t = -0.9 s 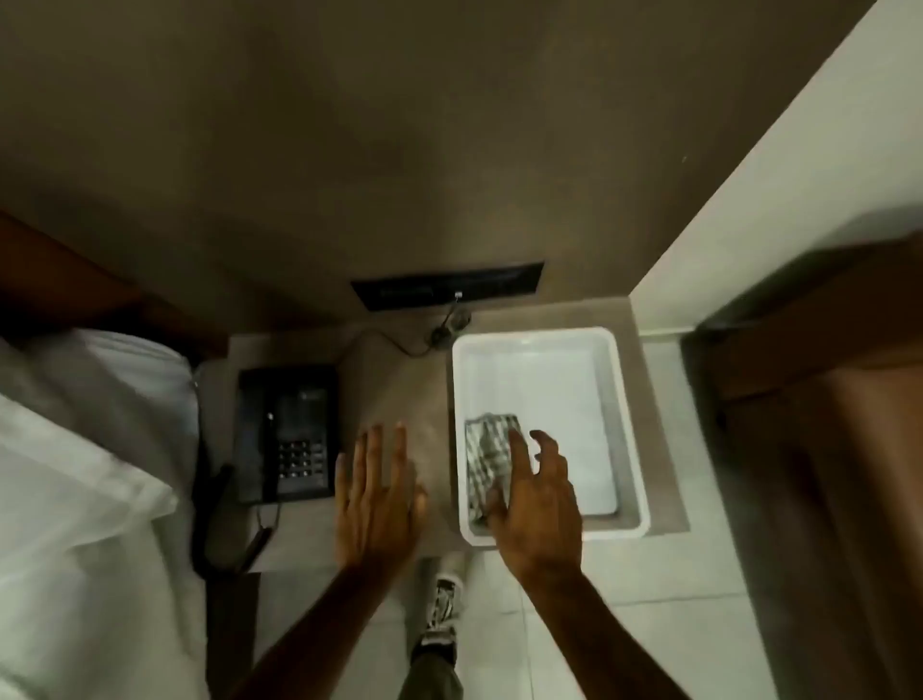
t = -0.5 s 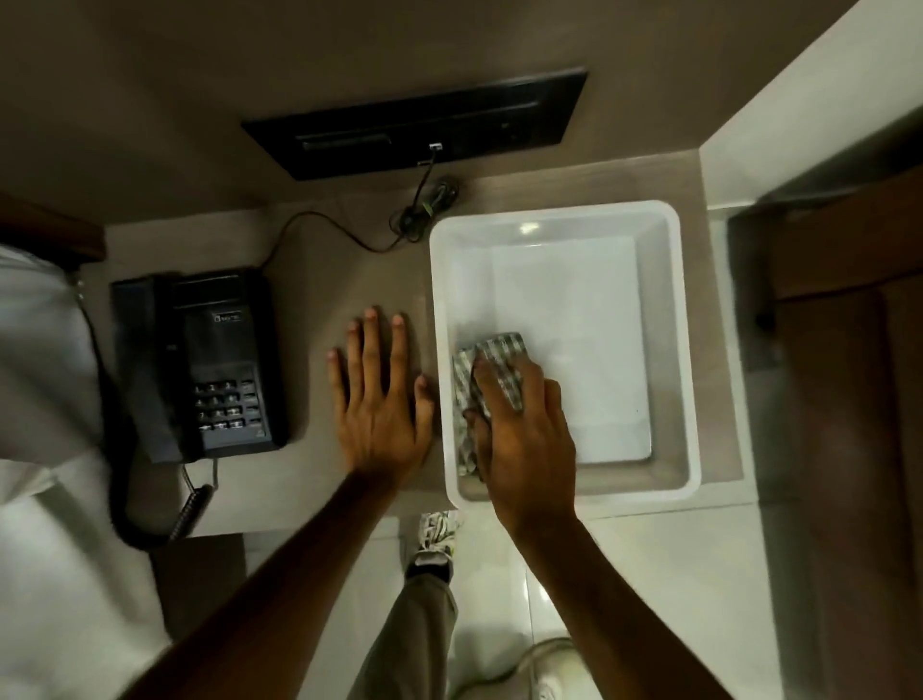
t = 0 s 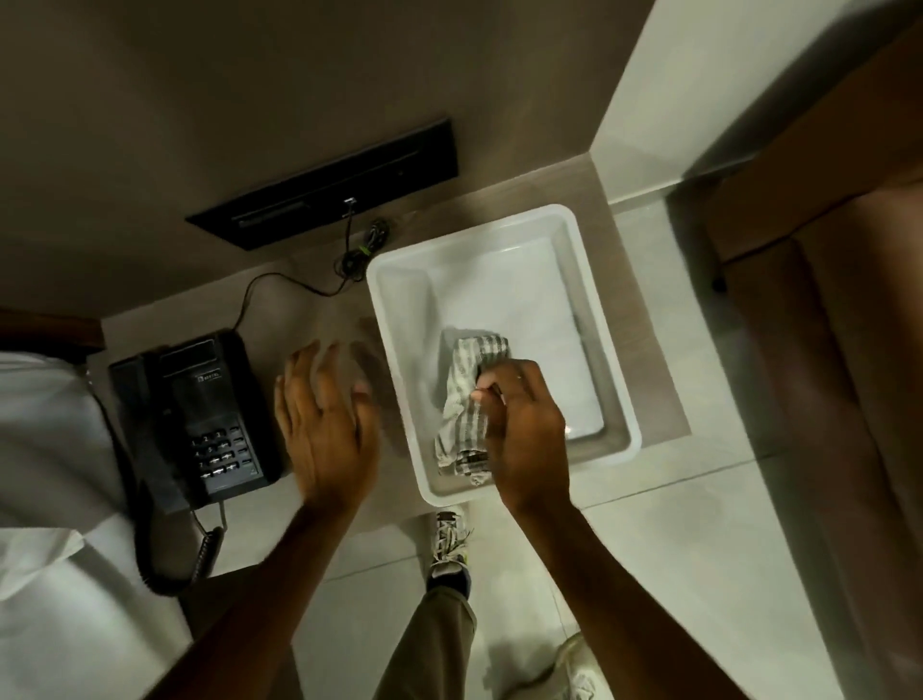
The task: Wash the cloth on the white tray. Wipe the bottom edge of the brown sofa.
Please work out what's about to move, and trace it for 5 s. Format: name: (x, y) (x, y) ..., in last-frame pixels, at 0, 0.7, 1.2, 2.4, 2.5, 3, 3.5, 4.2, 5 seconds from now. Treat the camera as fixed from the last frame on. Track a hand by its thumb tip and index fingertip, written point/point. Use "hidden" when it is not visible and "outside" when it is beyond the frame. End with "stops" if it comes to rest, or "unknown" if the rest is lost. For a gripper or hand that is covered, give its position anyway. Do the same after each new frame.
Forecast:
grey and white checkered cloth: (467, 407) outside outside outside outside outside outside outside outside
left hand: (351, 386)/(326, 351) outside outside outside outside outside outside outside outside
right hand: (496, 390)/(487, 387) outside outside outside outside/(895, 697) outside outside outside outside

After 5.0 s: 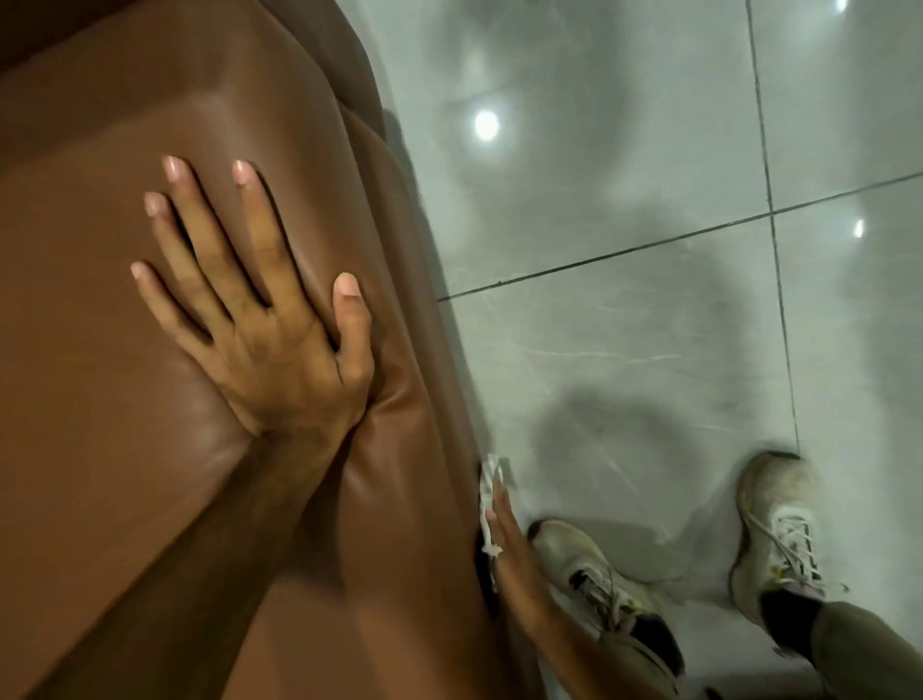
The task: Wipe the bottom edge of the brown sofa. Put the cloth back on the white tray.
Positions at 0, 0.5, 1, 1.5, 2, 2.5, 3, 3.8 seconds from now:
grey and white checkered cloth: (489, 508) (523, 635) (522, 615) (504, 544) outside outside outside outside
left hand: (332, 267)/(223, 176) (409, 465)/(330, 400) (465, 597)/(399, 550) (464, 594)/(398, 550) (486, 600)/(411, 535) outside outside outside
right hand: (488, 507)/(491, 465) (529, 626)/(526, 579) (535, 612)/(536, 569) (505, 547)/(503, 513) outside outside outside outside

